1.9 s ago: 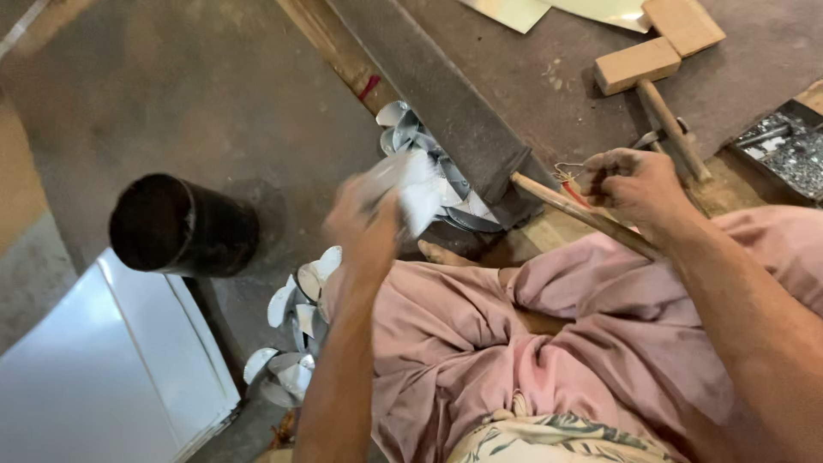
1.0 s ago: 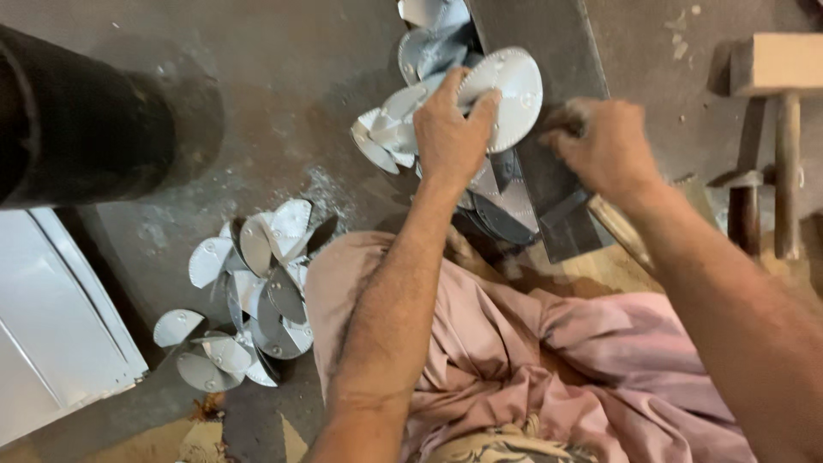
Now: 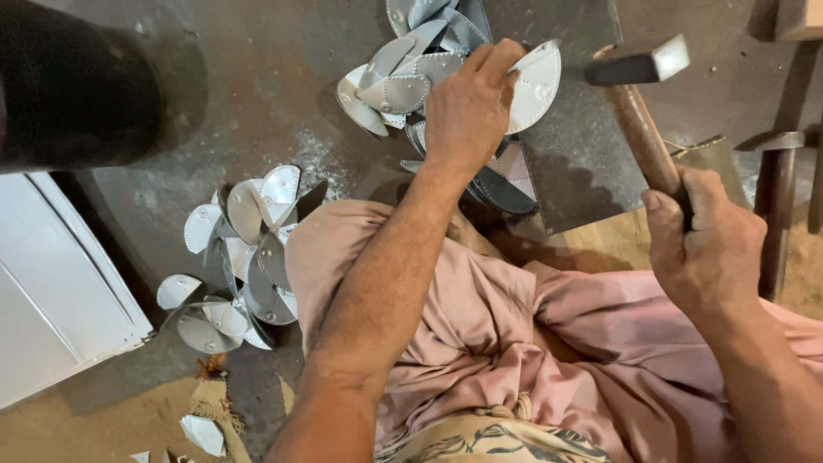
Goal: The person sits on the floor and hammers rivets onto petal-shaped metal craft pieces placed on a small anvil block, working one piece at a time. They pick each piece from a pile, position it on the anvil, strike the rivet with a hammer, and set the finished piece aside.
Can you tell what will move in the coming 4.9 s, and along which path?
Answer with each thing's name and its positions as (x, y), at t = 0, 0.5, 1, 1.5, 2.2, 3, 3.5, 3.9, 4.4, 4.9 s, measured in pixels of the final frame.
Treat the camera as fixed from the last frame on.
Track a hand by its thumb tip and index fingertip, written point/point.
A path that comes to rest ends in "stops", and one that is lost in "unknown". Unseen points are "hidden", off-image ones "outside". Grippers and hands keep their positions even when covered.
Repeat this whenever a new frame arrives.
wooden-handled metal hammer: (646, 144) (605, 138) outside (636, 217) (633, 255) (633, 255) (633, 255) (662, 162) (634, 146) (657, 144)
silver metal petal piece: (530, 87) (529, 89) (532, 86) (398, 117) (246, 153) stops
silver metal petal piece: hidden hidden hidden hidden (365, 67) (504, 41) (522, 68) (535, 78) stops
left hand: (516, 74)/(514, 63) (515, 69)/(516, 59) (514, 76)/(515, 59) (296, 112)/(257, 86) (337, 67)/(326, 63) (489, 27)/outside (515, 56)/(503, 22) (520, 63)/(517, 40) (516, 62)/(524, 46) (517, 59)/(528, 40)
right hand: (648, 187)/(665, 181) (626, 193)/(647, 184) (673, 194)/(689, 182) (657, 219)/(662, 225) (669, 176)/(662, 178) (557, 94)/(566, 81) (626, 272)/(662, 234) (672, 219)/(658, 228) (648, 198)/(670, 186) (660, 190)/(679, 181)

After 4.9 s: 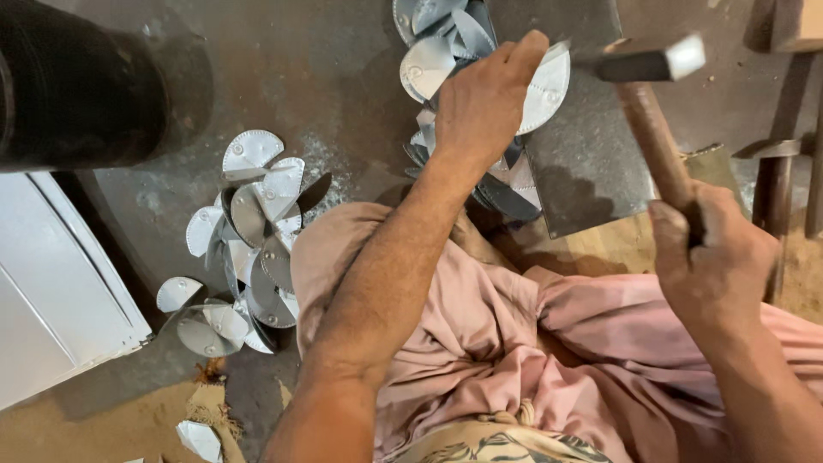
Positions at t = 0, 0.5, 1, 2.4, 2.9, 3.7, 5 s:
wooden-handled metal hammer: (658, 152) (691, 138) (675, 198) (657, 265) (657, 240) (632, 146) (662, 238)
silver metal petal piece: (541, 87) (541, 87) (543, 89) outside (565, 52) (564, 65) (559, 59)
left hand: (520, 68)/(531, 49) (522, 66)/(532, 49) (538, 58)/(527, 44) (532, 33)/(521, 40) (533, 66)/(519, 60) (531, 78)/(517, 68) (538, 32)/(539, 5)
right hand: (660, 197)/(678, 189) (717, 211)/(702, 210) (682, 242)/(682, 276) (584, 92)/(586, 82) (651, 276)/(673, 259) (647, 195)/(662, 176) (722, 220)/(707, 211)

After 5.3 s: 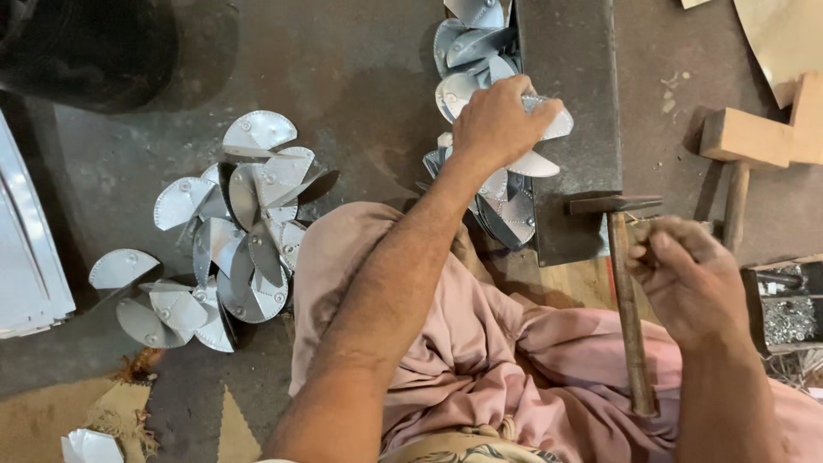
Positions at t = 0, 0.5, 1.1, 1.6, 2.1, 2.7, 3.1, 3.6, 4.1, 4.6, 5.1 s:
wooden-handled metal hammer: (625, 283) (625, 283) (625, 283) (609, 223) (631, 223) (765, 307) (622, 251) (628, 287) stops
silver metal petal piece: (536, 135) (519, 138) (522, 165) (523, 169) (525, 170) (523, 168) (395, 94) (267, 114) stops
silver metal petal piece: hidden hidden hidden hidden hidden hidden hidden hidden hidden (458, 104) (481, 107)
left hand: (547, 110)/(525, 106) (527, 111)/(509, 105) (534, 144)/(512, 134) (534, 148)/(512, 138) (532, 149)/(511, 143) (526, 144)/(507, 143) (382, 77)/(373, 63) (453, 145)/(433, 134) (494, 140)/(474, 122) (450, 149)/(452, 132) (453, 103)/(448, 88)
right hand: (661, 235)/(656, 230) (545, 159)/(558, 157) (599, 303)/(638, 293) (622, 261)/(628, 264) (619, 256)/(631, 257) (672, 276)/(669, 269) (612, 281)/(614, 307) (668, 263)/(670, 253) (671, 263)/(661, 263) (646, 261)/(639, 260) (645, 256)/(638, 254)

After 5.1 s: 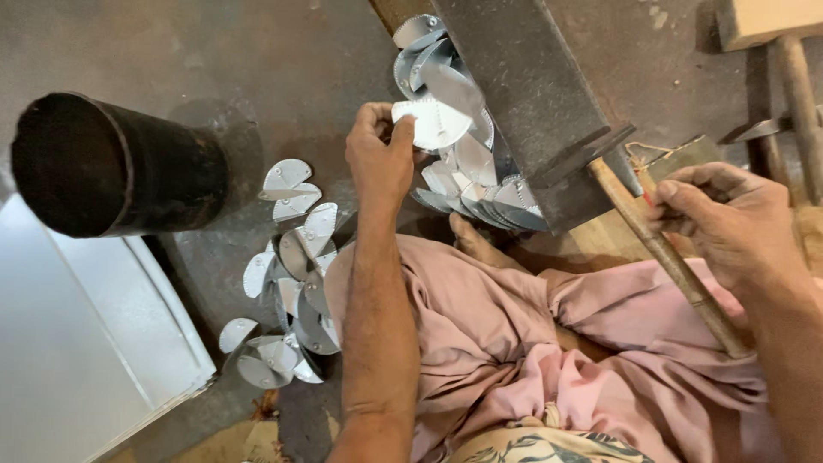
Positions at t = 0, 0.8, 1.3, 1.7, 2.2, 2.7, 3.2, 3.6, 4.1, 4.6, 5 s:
wooden-handled metal hammer: (643, 226) (643, 226) (639, 201) (625, 154) (595, 164) (800, 208) (662, 217) (668, 219) (668, 219) (668, 219) (653, 189)
silver metal petal piece: (440, 113) (528, 96) (532, 100) (533, 103) (526, 104) (533, 101) (533, 95) (566, 105) (514, 28) (546, 85) (543, 86)
left hand: (413, 121)/(406, 110) (500, 114)/(498, 116) (506, 118)/(499, 125) (507, 119)/(492, 126) (505, 120)/(488, 124) (505, 119)/(488, 122) (519, 86)/(514, 39) (533, 118)/(526, 90) (495, 69)/(490, 74) (517, 107)/(511, 100) (514, 110)/(507, 102)
right hand: (668, 184)/(662, 185) (633, 127)/(653, 129) (664, 256)/(671, 264) (649, 205)/(665, 203) (631, 212)/(647, 205) (682, 213)/(693, 212) (713, 233)/(716, 231) (686, 168)/(674, 161) (542, 117)/(565, 109) (659, 211)/(691, 188) (665, 229)/(665, 241)

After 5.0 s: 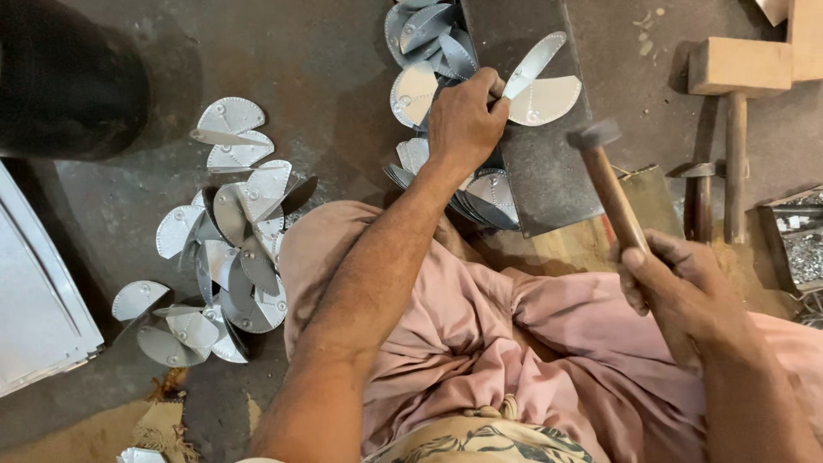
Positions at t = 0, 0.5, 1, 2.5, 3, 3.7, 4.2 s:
wooden-handled metal hammer: (617, 208) (586, 169) (593, 169) (613, 249) (613, 249) (613, 249) (614, 220)
silver metal petal piece: (540, 85) (533, 99) (536, 94) (507, 110) (508, 105) (489, 136) (493, 143)
left hand: (506, 102)/(500, 92) (502, 105)/(498, 94) (502, 104)/(496, 94) (516, 86)/(494, 91) (508, 83)/(501, 85) (493, 112)/(481, 109) (499, 122)/(478, 120)
right hand: (621, 247)/(615, 257) (598, 215)/(618, 223) (606, 214)/(609, 238) (662, 244)/(653, 249) (558, 175)/(554, 174) (611, 145)/(623, 149) (615, 260)/(615, 264)

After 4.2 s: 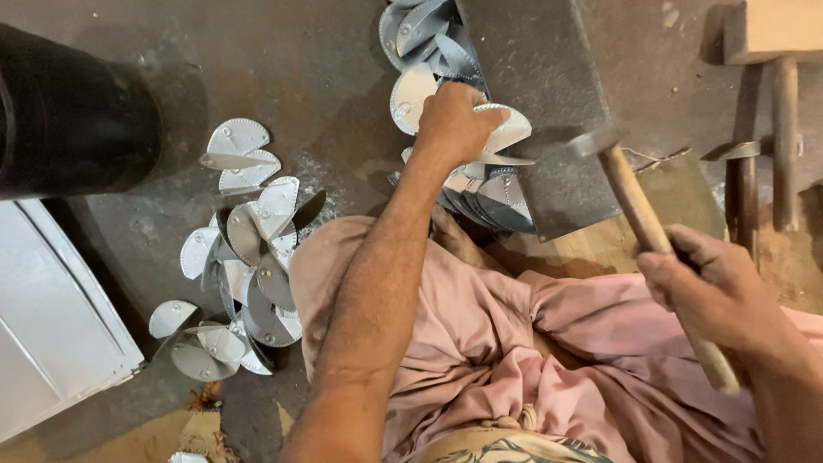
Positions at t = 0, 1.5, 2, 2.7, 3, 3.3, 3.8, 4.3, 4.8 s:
wooden-handled metal hammer: (639, 212) (663, 155) (611, 211) (621, 243) stops
silver metal petal piece: (502, 136) (504, 134) (391, 96) (253, 124) stops
silver metal petal piece: hidden hidden hidden hidden hidden hidden (554, 81) outside outside
left hand: (506, 114)/(484, 113) (505, 114)/(483, 110) (385, 89)/(371, 92) (407, 103)/(370, 75) (407, 101)/(383, 79) (423, 49)/(420, 46) (526, 93)/(510, 52) (486, 29)/(488, 35) (491, 19)/(490, 31)
right hand: (643, 255)/(645, 258) (661, 219)/(675, 227) (621, 246)/(620, 272) outside outside outside outside outside (546, 97)/(550, 91)

